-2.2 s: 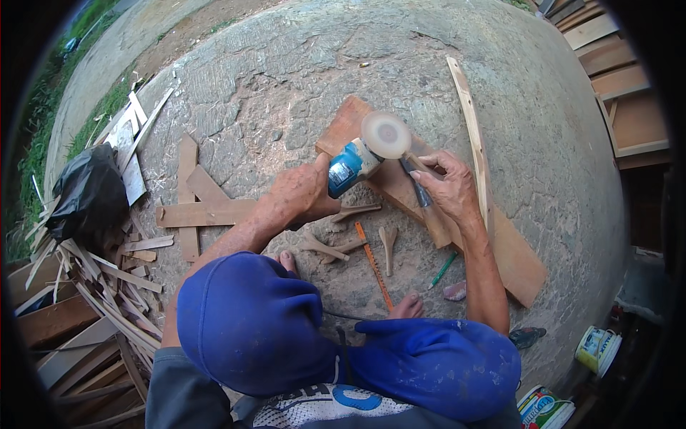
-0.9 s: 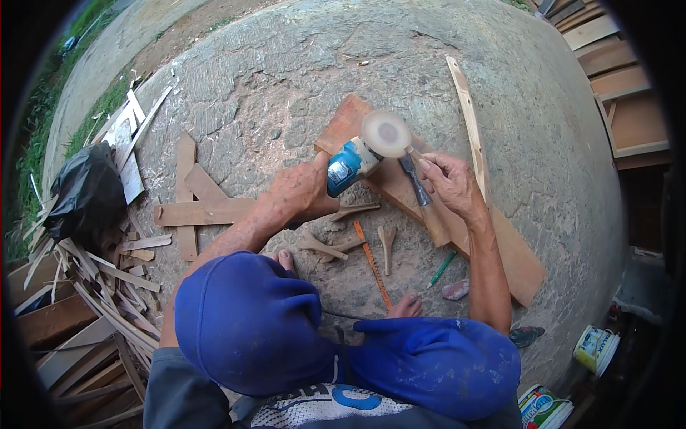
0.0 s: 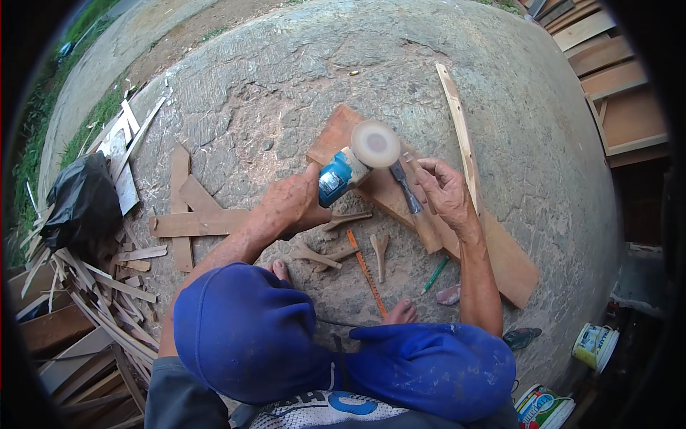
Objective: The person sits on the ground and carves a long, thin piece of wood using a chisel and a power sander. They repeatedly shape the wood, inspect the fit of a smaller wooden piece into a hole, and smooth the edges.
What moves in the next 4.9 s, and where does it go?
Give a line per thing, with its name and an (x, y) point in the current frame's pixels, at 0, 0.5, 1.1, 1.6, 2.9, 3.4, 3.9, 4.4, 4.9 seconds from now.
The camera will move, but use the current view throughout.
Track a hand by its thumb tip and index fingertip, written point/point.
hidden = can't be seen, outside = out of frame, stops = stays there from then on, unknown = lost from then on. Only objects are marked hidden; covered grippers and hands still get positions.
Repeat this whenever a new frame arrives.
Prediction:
blue angle grinder: (337, 177) (337, 177) (337, 177) (337, 177) (337, 176) (320, 147) (309, 149) (304, 152) (272, 157)
Y-shaped wooden peg: (422, 174) (417, 172) (419, 168) (419, 169) (432, 178) (344, 224) (334, 224) (348, 211) (407, 196)
right hand: (416, 174)/(412, 172) (415, 169)/(411, 164) (414, 170)/(414, 158) (414, 175)/(417, 159) (427, 178)/(420, 177) (332, 233)/(346, 207) (323, 228)/(333, 205) (313, 228)/(328, 205) (397, 200)/(409, 192)

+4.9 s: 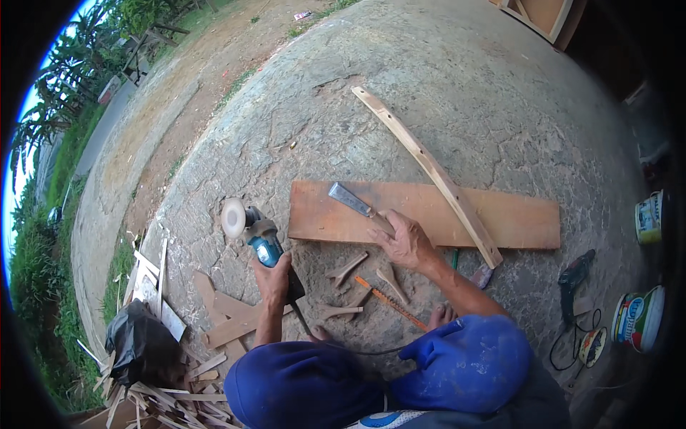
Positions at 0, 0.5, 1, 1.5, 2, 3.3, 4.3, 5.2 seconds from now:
blue angle grinder: (267, 250) (265, 254) (268, 256) (256, 292) stops
Y-shaped wooden peg: (384, 224) (447, 186) (465, 167) (448, 178) (352, 40) (296, 162) (322, 211) (299, 173)
long curved wooden strip with holes: (433, 169) (436, 171) (447, 159) (418, 134) (211, 86) (253, 76) (264, 104) (245, 139)
left hand: (287, 253)/(274, 253) (282, 262)/(263, 263) (281, 262)/(262, 259) (278, 238)/(280, 238) (249, 115)/(242, 109) (286, 194)/(267, 163) (205, 186)/(299, 191) (212, 145)/(277, 168)
right hand: (375, 233)/(384, 219) (439, 198)/(450, 176) (458, 168)/(445, 164) (438, 185)/(423, 169) (356, 49)/(334, 29) (345, 170)/(304, 140) (357, 206)/(312, 185) (301, 192)/(294, 170)

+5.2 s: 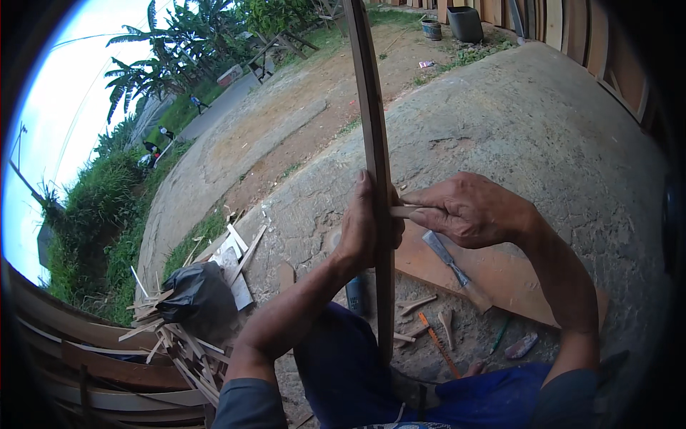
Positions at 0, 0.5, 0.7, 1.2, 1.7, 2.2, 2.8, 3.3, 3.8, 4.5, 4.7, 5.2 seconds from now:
Y-shaped wooden peg: (413, 212) (428, 259) (427, 259) (416, 222) (327, 178) (347, 178) (361, 200) (360, 220) (400, 239) (428, 263) stops
long curved wooden strip with holes: (378, 177) (411, 194) (411, 196) (388, 186) (365, 201) (398, 186) (390, 203) (389, 221) (408, 209) (428, 208) (427, 205) (438, 204)
left hand: (358, 175)/(395, 204) (386, 209)/(417, 249) (386, 211)/(418, 250) (359, 180)/(400, 214) (327, 165)/(373, 165) (369, 189)/(353, 157) (368, 206)/(353, 206) (372, 214)/(365, 236) (405, 238)/(410, 243) (426, 274)/(422, 276) stops
right hand: (412, 225)/(408, 209) (429, 268)/(438, 262) (428, 267)/(432, 264) (421, 221)/(417, 200) (385, 275)/(383, 260) (407, 250)/(404, 230) (414, 252)/(410, 220) (418, 268)/(417, 238) (423, 227)/(411, 204) (443, 251)/(437, 211) (444, 258)/(435, 219) (447, 260)/(443, 221)

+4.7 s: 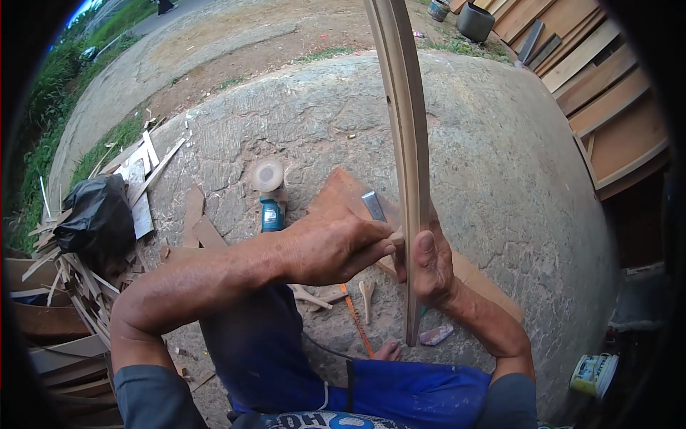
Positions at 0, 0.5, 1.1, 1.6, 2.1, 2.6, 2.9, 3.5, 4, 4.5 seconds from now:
Y-shaped wooden peg: (392, 239) (395, 240) (390, 242) (402, 225) (390, 219) (394, 218) (394, 217) (395, 192) (395, 170) (395, 152)
long curved wooden strip with holes: (413, 172) (421, 175) (413, 175) (425, 156) (405, 165) (408, 165) (407, 163) (390, 217) (421, 178) (387, 192)
left hand: (390, 252)/(376, 252) (390, 255)/(374, 250) (383, 256)/(371, 248) (395, 243)/(391, 229) (391, 236)/(376, 227) (395, 237)/(380, 227) (389, 236)/(392, 219) (365, 223)/(387, 209) (384, 168)/(390, 139) (397, 179)/(401, 129)
right hand: (421, 242)/(411, 190) (417, 243)/(415, 195) (413, 239)/(412, 192) (441, 229)/(425, 165) (429, 205)/(406, 167) (429, 210)/(410, 167) (427, 228)/(415, 168) (390, 250)/(409, 179) (440, 169)/(399, 187) (407, 166)/(361, 176)

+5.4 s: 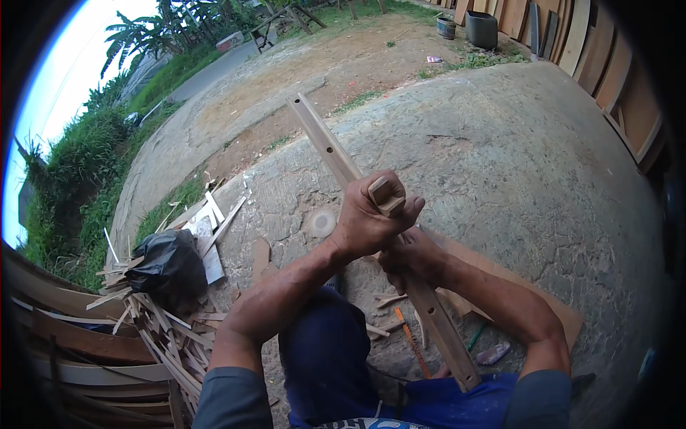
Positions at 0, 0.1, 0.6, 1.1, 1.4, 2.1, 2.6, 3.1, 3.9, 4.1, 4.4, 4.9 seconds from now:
Y-shaped wooden peg: (386, 197) (385, 197) (447, 165) (418, 151) (430, 175) (454, 189) (430, 165) (416, 160) (408, 158) (422, 194) (434, 228) (430, 232)
long curved wooden strip with holes: (394, 247) (393, 245) (437, 183) (452, 184) (445, 213) (456, 234) (459, 216) (479, 206) (483, 169) (484, 177) (455, 182) (438, 191)
left hand: (420, 202)/(395, 209) (420, 206)/(396, 205) (433, 219)/(413, 181) (415, 214)/(405, 214) (414, 231)/(395, 226) (427, 247)/(401, 239) (420, 232)/(411, 238) (418, 233)/(415, 226) (436, 236)/(425, 227) (428, 235)/(430, 211) (440, 243)/(433, 229) (434, 239)/(444, 228)
right hand: (379, 259)/(381, 249) (378, 258)/(380, 249) (426, 194)/(419, 187) (426, 197)/(423, 195) (459, 193)/(460, 194) (444, 202)/(452, 203) (475, 169)/(480, 151) (510, 180)/(515, 163) (480, 181)/(474, 151) (484, 184)/(468, 153) (468, 198)/(453, 169) (457, 207)/(441, 191)

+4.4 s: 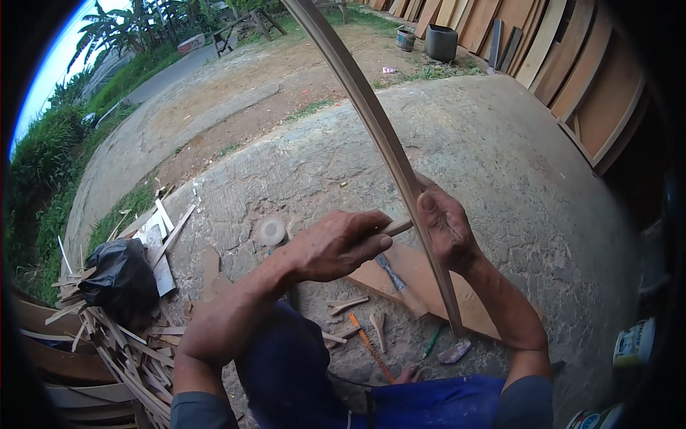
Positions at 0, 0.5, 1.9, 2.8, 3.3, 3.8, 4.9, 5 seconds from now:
Y-shaped wooden peg: (386, 231) (382, 235) (375, 233) (345, 276) (345, 288) (351, 283) stops
long curved wooden strip with holes: (407, 184) (390, 195) (440, 247) (448, 253) stops
wood-handled chisel: (398, 282) (398, 282) (398, 282) (412, 298) (418, 298) (427, 255) (396, 235) (398, 236)
left hand: (393, 245)/(385, 232) (387, 242)/(396, 231) (381, 241)/(380, 228) (351, 275)/(346, 272) (353, 286)/(346, 285) (357, 280)/(352, 291) (358, 280)/(347, 296) (356, 279)/(349, 296)
right hand: (421, 200)/(404, 173) (409, 209)/(392, 195) (433, 252)/(445, 235) (408, 290)/(408, 274) (422, 289)/(410, 276) (409, 255)/(409, 256) (397, 235)/(382, 251) (399, 234)/(384, 251)

